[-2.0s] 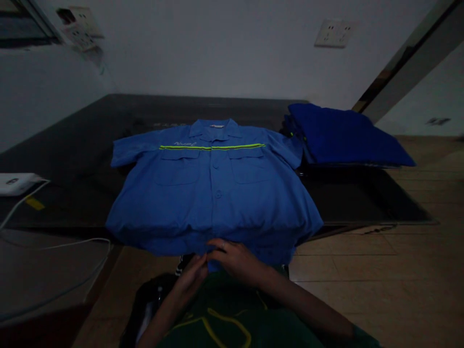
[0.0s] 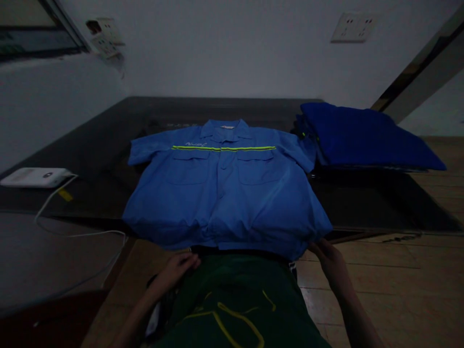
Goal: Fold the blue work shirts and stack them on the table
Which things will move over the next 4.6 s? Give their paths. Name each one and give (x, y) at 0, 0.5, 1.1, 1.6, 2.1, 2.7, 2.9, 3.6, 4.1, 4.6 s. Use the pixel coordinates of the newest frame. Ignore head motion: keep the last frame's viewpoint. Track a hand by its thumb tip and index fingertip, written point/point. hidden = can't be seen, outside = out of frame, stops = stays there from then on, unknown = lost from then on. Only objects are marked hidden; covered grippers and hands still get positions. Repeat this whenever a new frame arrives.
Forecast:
left hand: (199, 255)/(195, 266) (157, 239)/(156, 238) (163, 249)/(156, 248) (218, 202)/(217, 190) (217, 204)/(219, 188) (222, 206)/(226, 187) (222, 206)/(227, 189) (222, 211)/(226, 190) stops
right hand: (308, 242)/(307, 240) (301, 243)/(299, 244) (302, 266)/(298, 272) (221, 181)/(216, 181) (215, 167)/(210, 162) (217, 163)/(215, 155) (218, 163)/(215, 156) unknown

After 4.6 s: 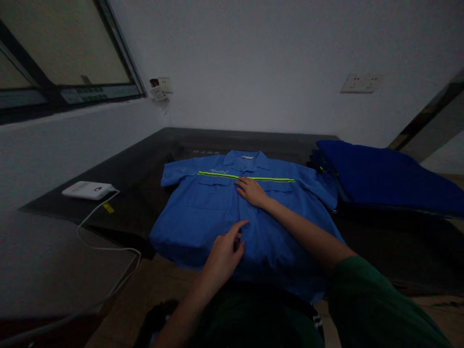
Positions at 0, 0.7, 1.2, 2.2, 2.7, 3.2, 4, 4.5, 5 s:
blue work shirt with neon stripes: (243, 212) (243, 212) (243, 212) (239, 210) (231, 213) (246, 212) (255, 212) (252, 209) (247, 209)
left hand: (242, 242)/(249, 222) (236, 247)/(245, 232) (243, 231)/(239, 232) (167, 258)/(159, 250) (164, 274)/(164, 270) (201, 303)/(221, 282) (222, 285)/(229, 264) (219, 278)/(229, 266) (228, 251)/(228, 243)

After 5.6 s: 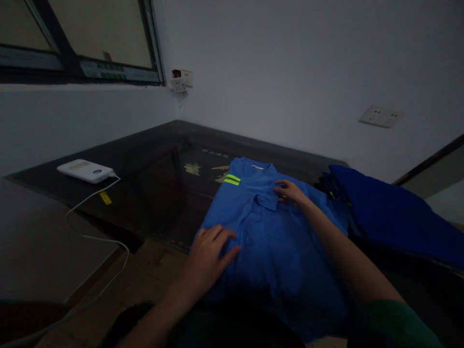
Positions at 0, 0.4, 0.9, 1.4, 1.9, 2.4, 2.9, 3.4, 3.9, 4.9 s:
blue work shirt with neon stripes: (260, 230) (257, 228) (256, 223) (257, 223) (255, 226) (253, 224) (256, 231) (252, 229) (256, 209) (255, 211)
left hand: (238, 245)/(237, 240) (237, 159)/(242, 158) (242, 161)/(241, 164) (234, 156)/(236, 149) (222, 191)/(221, 190) (224, 199)/(214, 205) (229, 163)/(226, 165) (232, 165)/(229, 166) (237, 149)/(234, 151) (222, 234)/(226, 223)
right hand: (274, 190)/(273, 183) (267, 199)/(264, 190) (262, 204)/(254, 201) (255, 196)/(257, 198) (231, 160)/(234, 161) (230, 161)/(232, 162) (280, 168)/(280, 168) (285, 178)/(286, 179) (285, 159)/(287, 159) (257, 175)/(252, 173)

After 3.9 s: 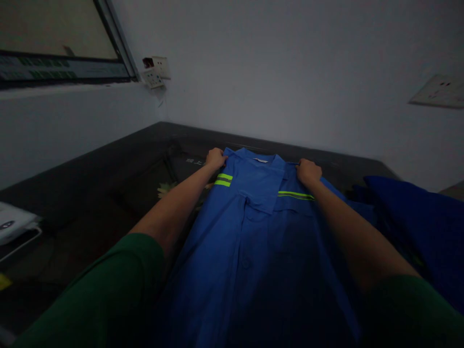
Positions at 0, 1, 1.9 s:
blue work shirt with neon stripes: (257, 242) (253, 256) (247, 311)
left hand: (228, 159)/(225, 161) outside unknown
right hand: (296, 168)/(298, 168) (253, 203)/(247, 197) (258, 199)/(250, 194)

